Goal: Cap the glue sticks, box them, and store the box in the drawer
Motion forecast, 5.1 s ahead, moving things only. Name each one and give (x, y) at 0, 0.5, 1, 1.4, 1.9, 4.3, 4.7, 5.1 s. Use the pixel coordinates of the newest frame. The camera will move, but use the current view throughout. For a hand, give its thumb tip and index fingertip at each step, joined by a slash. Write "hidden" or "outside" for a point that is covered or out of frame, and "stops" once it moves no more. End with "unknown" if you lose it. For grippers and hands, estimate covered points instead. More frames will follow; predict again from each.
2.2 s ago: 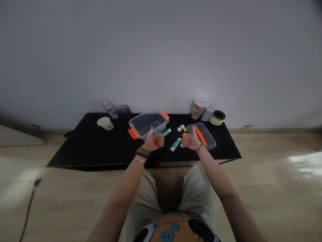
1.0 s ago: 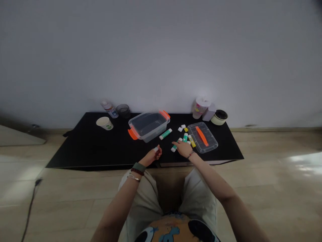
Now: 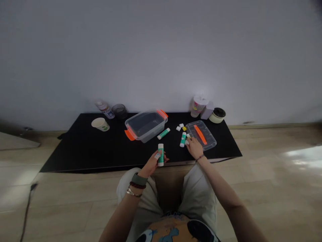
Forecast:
green glue stick: (161, 155) (164, 157) (171, 159) (171, 163) (174, 156) hidden (169, 136) (166, 136)
white glue stick cap: (187, 143) (186, 142) (179, 149) (178, 153) (178, 148) (171, 130) stops
left hand: (163, 150)/(164, 153) (167, 152)/(168, 155) (174, 157)/(174, 160) (174, 158)/(177, 164) (177, 154)/(177, 156) unknown
right hand: (186, 144)/(185, 141) (184, 145)/(187, 144) (176, 153)/(178, 145) (176, 157)/(176, 150) (176, 142)/(178, 147) (171, 124)/(174, 129) (171, 125)/(173, 131) (169, 127)/(171, 132)

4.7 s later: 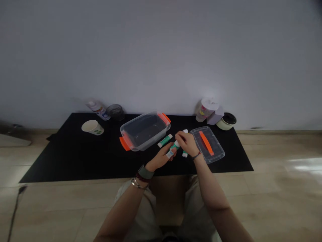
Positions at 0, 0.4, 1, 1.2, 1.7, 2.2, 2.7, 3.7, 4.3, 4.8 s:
green glue stick: (173, 149) (169, 150) (164, 137) (153, 123) (155, 130) (156, 130) stops
green glue stick: (185, 153) (185, 153) (185, 153) (185, 153) (185, 153) (185, 153) (185, 153) (171, 145) stops
white glue stick cap: (177, 143) (175, 142) (164, 126) (150, 113) (153, 127) stops
white glue stick cap: (182, 135) (182, 135) (182, 135) (182, 135) (182, 135) (182, 135) (182, 135) (182, 135) (179, 130) (176, 131)
left hand: (176, 148)/(177, 151) (174, 147)/(177, 150) (166, 135)/(165, 130) (153, 120)/(151, 116) (155, 130)/(153, 131) unknown
right hand: (175, 136)/(177, 142) (173, 138)/(175, 143) (183, 132)/(179, 128) (189, 129)/(184, 127) (189, 129)/(186, 128) (192, 127)/(189, 128) (185, 140)/(188, 140) (183, 135)/(182, 134) (177, 131)/(178, 131) (179, 129)/(176, 130)

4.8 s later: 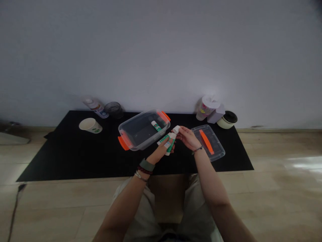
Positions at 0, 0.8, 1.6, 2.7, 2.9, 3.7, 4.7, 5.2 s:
green glue stick: (170, 144) (169, 145) (172, 145) (170, 151) (171, 149) (174, 148) (153, 127) hidden
white glue stick cap: (176, 129) (174, 135) hidden (179, 140) (179, 140) (179, 138) (155, 116) hidden
left hand: (174, 139)/(175, 143) (174, 139)/(174, 143) (174, 146)/(172, 141) (177, 147)/(178, 150) (177, 148)/(178, 151) (179, 147)/(177, 146) (156, 123)/(155, 123) unknown
right hand: (178, 128)/(176, 129) (173, 136)/(172, 132) (174, 134)/(174, 139) (171, 140)/(173, 144) (172, 139)/(173, 144) (175, 136)/(176, 140) (185, 127)/(183, 130) (183, 128)/(182, 130)

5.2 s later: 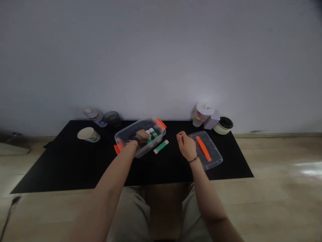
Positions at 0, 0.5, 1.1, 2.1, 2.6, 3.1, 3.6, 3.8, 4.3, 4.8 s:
green glue stick: (161, 147) (161, 147) (162, 146) (168, 146) (168, 146) (168, 149) (168, 153) stops
white glue stick cap: (181, 137) (181, 137) (181, 137) (175, 139) (183, 135) (173, 139) (173, 146) (172, 146) (171, 146) hidden
right hand: (178, 135)/(177, 137) (179, 135)/(178, 138) (187, 132)/(188, 134) (175, 141)/(174, 136) (182, 133)/(182, 132) (174, 139)/(175, 134) (172, 140)/(175, 144) (171, 139)/(174, 145) (170, 140)/(173, 146) (169, 140)/(172, 147)

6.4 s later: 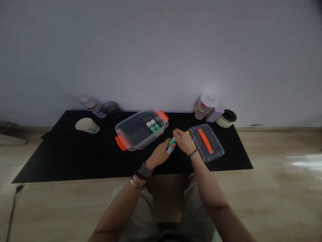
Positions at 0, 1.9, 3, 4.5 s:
green glue stick: (171, 145) hidden (148, 131) (148, 131)
yellow glue stick: (194, 149) (194, 149) (173, 141) (170, 142)
yellow glue stick cap: (187, 132) (187, 132) hidden (175, 134)
right hand: (173, 132)/(176, 139) (191, 138)/(194, 137) (180, 131)/(181, 133) (176, 130)/(174, 129)

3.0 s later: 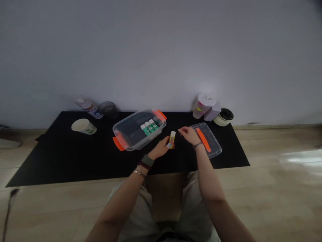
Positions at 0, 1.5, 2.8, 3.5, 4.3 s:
yellow glue stick: (172, 140) (169, 141) (171, 146) stops
yellow glue stick cap: hidden (173, 133) (175, 140) stops
left hand: (174, 141)/(173, 141) (170, 136)/(174, 141) (173, 140)/(175, 148) stops
right hand: (179, 131)/(179, 133) (174, 130)/(172, 129) (173, 131)/(173, 137) (175, 132)/(170, 130) (174, 133)/(171, 132)

